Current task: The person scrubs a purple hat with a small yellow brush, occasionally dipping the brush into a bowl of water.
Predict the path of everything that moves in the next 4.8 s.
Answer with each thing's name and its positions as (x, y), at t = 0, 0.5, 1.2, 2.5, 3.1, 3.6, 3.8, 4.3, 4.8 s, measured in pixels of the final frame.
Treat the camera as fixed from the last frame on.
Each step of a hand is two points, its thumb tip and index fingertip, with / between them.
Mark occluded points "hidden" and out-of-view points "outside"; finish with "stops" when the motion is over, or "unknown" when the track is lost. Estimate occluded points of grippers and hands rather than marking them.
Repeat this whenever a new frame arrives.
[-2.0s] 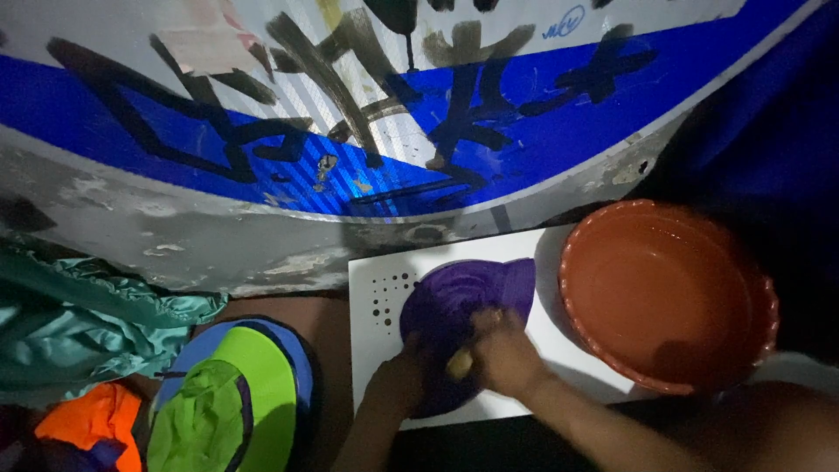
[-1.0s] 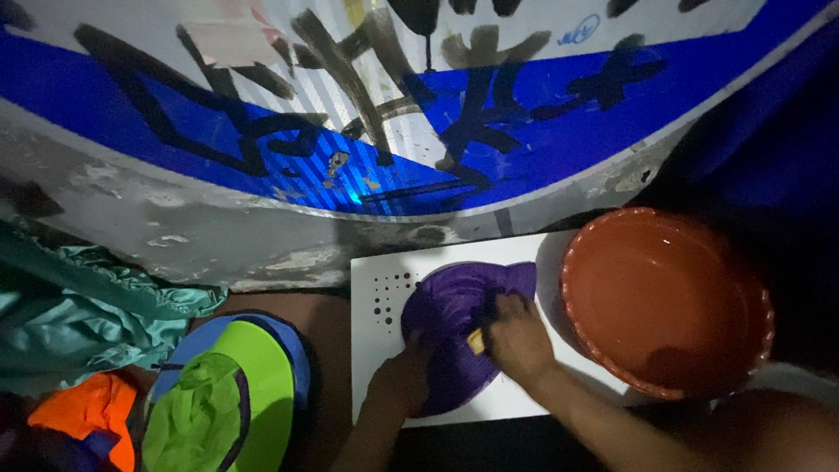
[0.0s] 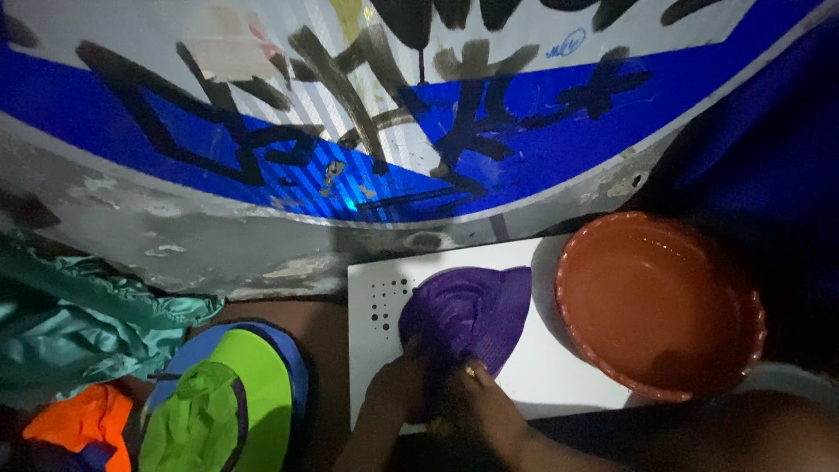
small yellow scrub brush: (456, 397) (510, 322) (507, 319) (458, 384) (497, 325) (504, 303) (488, 326) (496, 306) (455, 387)
left hand: (436, 391)/(434, 350) (418, 381)/(431, 350) (423, 381)/(426, 359) (435, 404)/(426, 363) (422, 377)/(432, 356) (434, 391)/(421, 345) (434, 392)/(420, 357) (440, 393)/(422, 347) (438, 390)/(419, 361)
right hand: (450, 415)/(450, 400) (504, 339)/(504, 330) (500, 336)/(495, 324) (467, 412)/(447, 398) (503, 377)/(480, 325) (504, 327)/(488, 305) (499, 356)/(481, 323) (497, 328)/(485, 311) (445, 408)/(438, 393)

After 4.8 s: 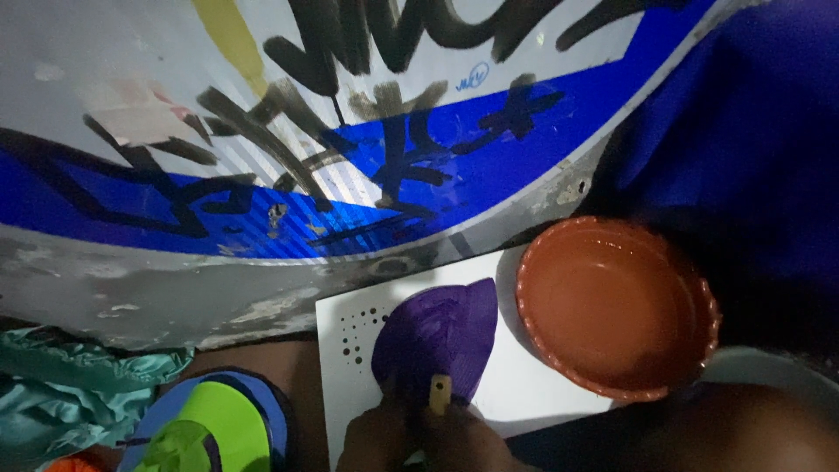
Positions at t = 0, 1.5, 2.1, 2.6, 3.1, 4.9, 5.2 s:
small yellow scrub brush: (438, 410) (443, 388) (461, 308) (465, 345) (458, 350) (436, 397) (468, 332)
left hand: (417, 418)/(397, 390) (405, 402)/(398, 389) (410, 414)/(401, 383) (412, 421)/(387, 372) (409, 420)/(383, 368) unknown
right hand: (430, 434)/(421, 420) (453, 409)/(445, 388) (453, 323)/(444, 300) (455, 365)/(450, 355) (455, 375)/(447, 355) (442, 416)/(443, 410) (464, 359)/(464, 359)

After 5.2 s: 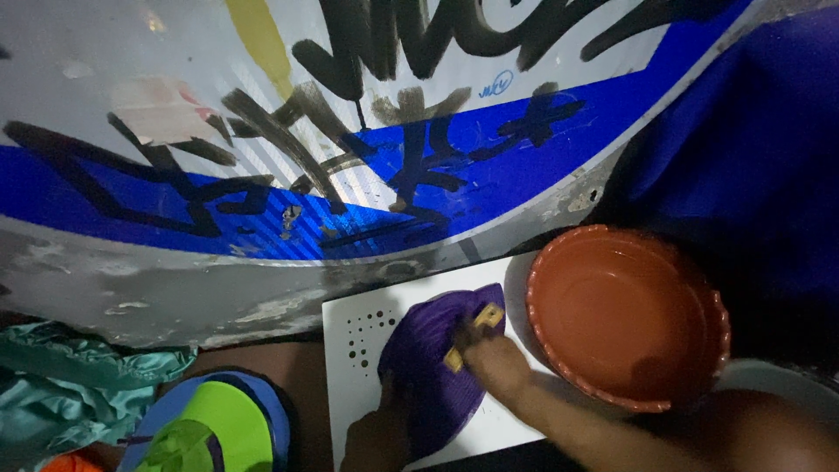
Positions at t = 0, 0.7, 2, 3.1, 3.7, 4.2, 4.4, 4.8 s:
small yellow scrub brush: (473, 337) (463, 400) (445, 394) (460, 357) (474, 335) (476, 337) (459, 368) (479, 326)
left hand: (404, 417)/(388, 374) (420, 422)/(394, 369) (396, 404)/(390, 399) (408, 418)/(394, 402) (411, 416)/(394, 413) (403, 415)/(394, 403) (410, 414)/(393, 377) (412, 414)/(397, 378)
right hand: (470, 364)/(469, 364) (463, 417)/(456, 403) (453, 405)/(443, 390) (459, 369)/(455, 359) (467, 355)/(459, 344) (470, 353)/(466, 346) (459, 382)/(458, 370) (482, 344)/(477, 333)

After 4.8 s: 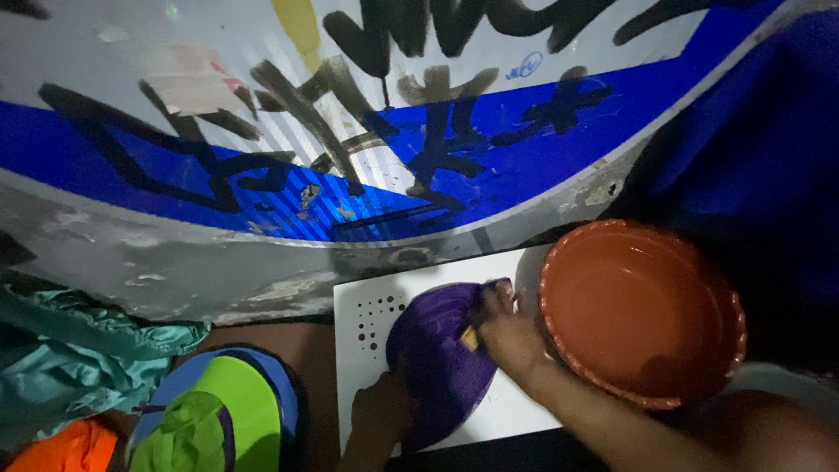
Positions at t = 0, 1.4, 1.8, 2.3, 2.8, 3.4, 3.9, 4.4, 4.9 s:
small yellow scrub brush: (486, 315) (441, 378) (438, 394) (465, 370) (487, 334) (491, 336) (445, 416) (444, 423) (448, 407)
left hand: (416, 397)/(403, 362) (410, 395)/(395, 381) (410, 393)/(397, 378) (405, 396)/(396, 386) (409, 398)/(393, 357) (408, 401)/(397, 362) (402, 389)/(396, 359) (402, 397)/(395, 380) (405, 396)/(397, 385)
right hand: (488, 333)/(484, 321) (455, 379)/(449, 371) (445, 399)/(411, 379) (476, 387)/(458, 342) (492, 350)/(489, 308) (483, 347)/(476, 333) (447, 425)/(445, 412) (443, 434)/(445, 418) (441, 426)/(441, 409)

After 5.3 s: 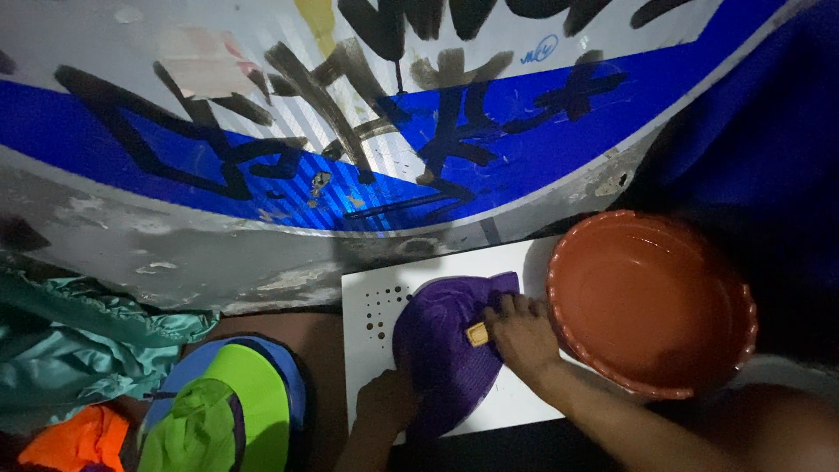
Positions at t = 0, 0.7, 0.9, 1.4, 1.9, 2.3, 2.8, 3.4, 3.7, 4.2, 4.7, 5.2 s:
small yellow scrub brush: (499, 324) (485, 336) (455, 391) (454, 392) (448, 397) (495, 323) (480, 329) (476, 350) (475, 347) (499, 297) (469, 359) (487, 332)
left hand: (419, 389)/(404, 390) (419, 388)/(404, 381) (418, 389)/(404, 385) (413, 387)/(400, 341) (415, 387)/(402, 366) (411, 389)/(402, 346) (412, 391)/(402, 382) (413, 394)/(403, 393) (415, 391)/(405, 367) (411, 394)/(404, 381) (411, 391)/(404, 362) (406, 392)/(401, 392)
right hand: (491, 332)/(487, 321) (483, 345)/(472, 331) (471, 395)/(459, 373) (445, 375)/(455, 371) (448, 388)/(446, 370) (482, 339)/(477, 327) (471, 353)/(467, 343) (479, 376)/(480, 365) (473, 377)/(473, 358) (496, 315)/(485, 298) (471, 365)/(455, 338) (480, 366)/(475, 307)

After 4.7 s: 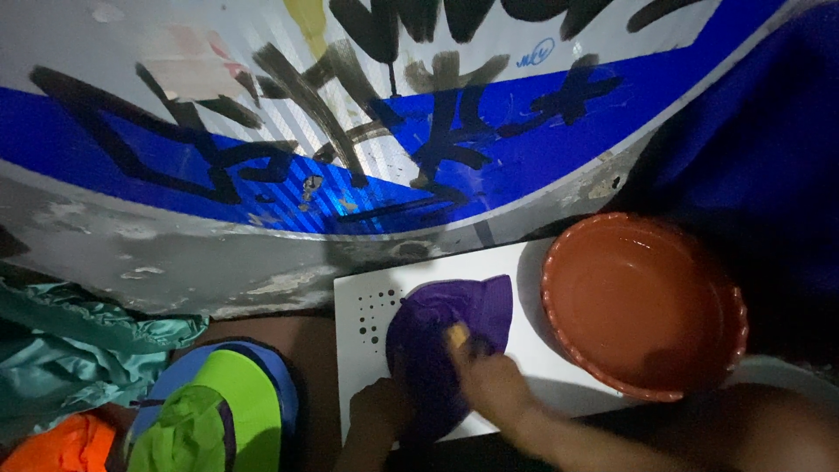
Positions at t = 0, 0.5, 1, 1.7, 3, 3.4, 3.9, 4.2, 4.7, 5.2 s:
small yellow scrub brush: (464, 359) (482, 332) (485, 312) (481, 322) (476, 380) (491, 355) (489, 355) (487, 327) (455, 396) (438, 420)
left hand: (405, 392)/(399, 363) (401, 393)/(396, 392) (403, 394)/(396, 403) (404, 393)/(397, 377) (405, 391)/(396, 375) (410, 393)/(400, 407) (406, 393)/(399, 366) (405, 391)/(398, 351) (404, 391)/(396, 353) (399, 393)/(394, 399)
right hand: (465, 366)/(450, 338) (475, 366)/(470, 307) (482, 354)/(472, 288) (471, 363)/(479, 327) (475, 414)/(473, 385) (476, 390)/(483, 364) (484, 377)/(486, 354) (487, 351)/(475, 319) (448, 421)/(463, 395) (421, 426)/(444, 380)

